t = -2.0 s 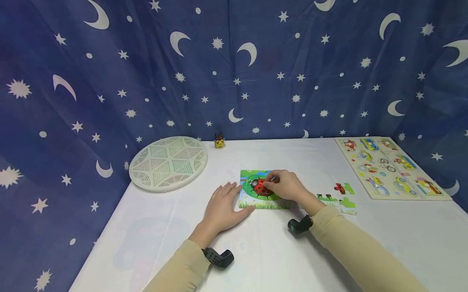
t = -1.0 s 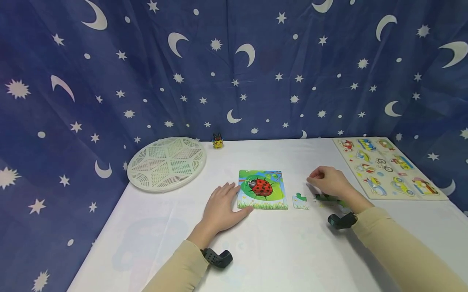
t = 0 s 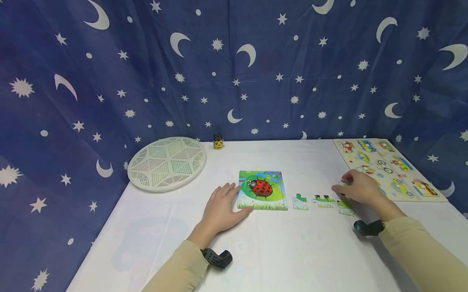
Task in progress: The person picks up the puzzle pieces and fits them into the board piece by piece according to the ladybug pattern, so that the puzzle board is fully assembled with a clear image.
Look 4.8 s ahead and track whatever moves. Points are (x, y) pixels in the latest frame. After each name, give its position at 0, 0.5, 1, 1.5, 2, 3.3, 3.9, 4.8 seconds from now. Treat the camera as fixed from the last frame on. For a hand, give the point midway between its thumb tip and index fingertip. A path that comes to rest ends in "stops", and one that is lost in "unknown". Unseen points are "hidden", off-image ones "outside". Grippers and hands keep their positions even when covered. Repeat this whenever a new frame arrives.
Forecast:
red and green puzzle piece: (345, 184) (343, 187) (342, 184) (320, 180) (308, 178) (284, 186) (276, 186) (274, 189)
right hand: (339, 185) (344, 190) (339, 187) (323, 181) (311, 179) (288, 182) (279, 184) (277, 188)

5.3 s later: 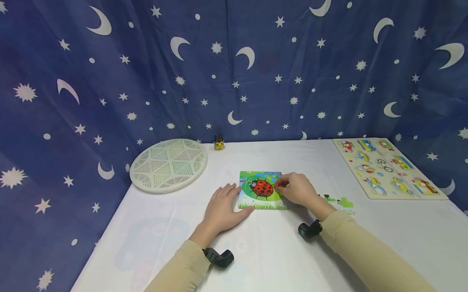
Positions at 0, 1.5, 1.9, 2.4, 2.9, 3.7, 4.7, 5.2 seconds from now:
dark green and white corner puzzle piece: hidden (300, 200) (295, 197) (280, 196) (271, 198) (261, 197) (249, 199) (247, 200)
right hand: (275, 188) (297, 200) (295, 195) (279, 198) (277, 200) (266, 199) (252, 200) (247, 195)

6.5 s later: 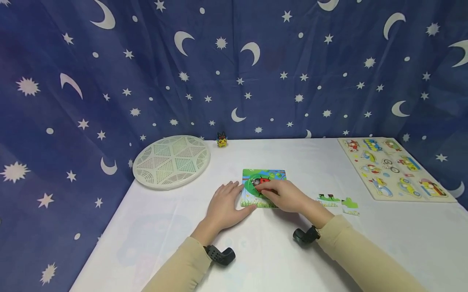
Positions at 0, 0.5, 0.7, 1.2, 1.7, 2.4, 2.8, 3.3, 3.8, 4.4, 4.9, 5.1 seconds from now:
grass edge puzzle piece with ladybug legs: (329, 200) (329, 200) (328, 199) (326, 198) (325, 197) (327, 199) (313, 198) (296, 198) (281, 196) (269, 198) (265, 200) (264, 200)
right hand: (257, 190) (280, 188) (290, 189) (308, 190) (321, 196) (327, 202) (315, 197) (300, 196) (286, 194) (274, 194) (270, 195) (269, 196)

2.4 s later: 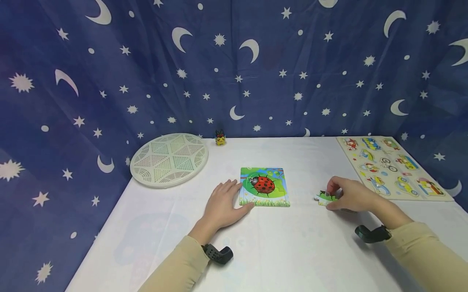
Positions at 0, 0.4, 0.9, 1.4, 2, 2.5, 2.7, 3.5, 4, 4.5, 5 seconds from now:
grass edge puzzle piece with ladybug legs: (325, 198) (311, 197) (294, 197) (279, 195) (267, 197) (263, 199) stops
right hand: (325, 201) (313, 196) (299, 195) (284, 193) (272, 193) (268, 194) (267, 194) (270, 194) (288, 193) (304, 193) (322, 195)

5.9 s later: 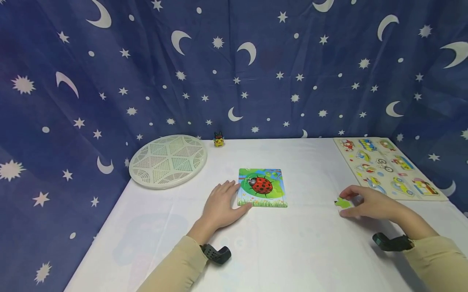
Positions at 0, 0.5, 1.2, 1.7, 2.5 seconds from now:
lime green and white corner puzzle piece: (344, 204) (340, 203) (317, 198) (304, 199) (283, 198)
right hand: (339, 206) (336, 204) (314, 199) (301, 199) (282, 199)

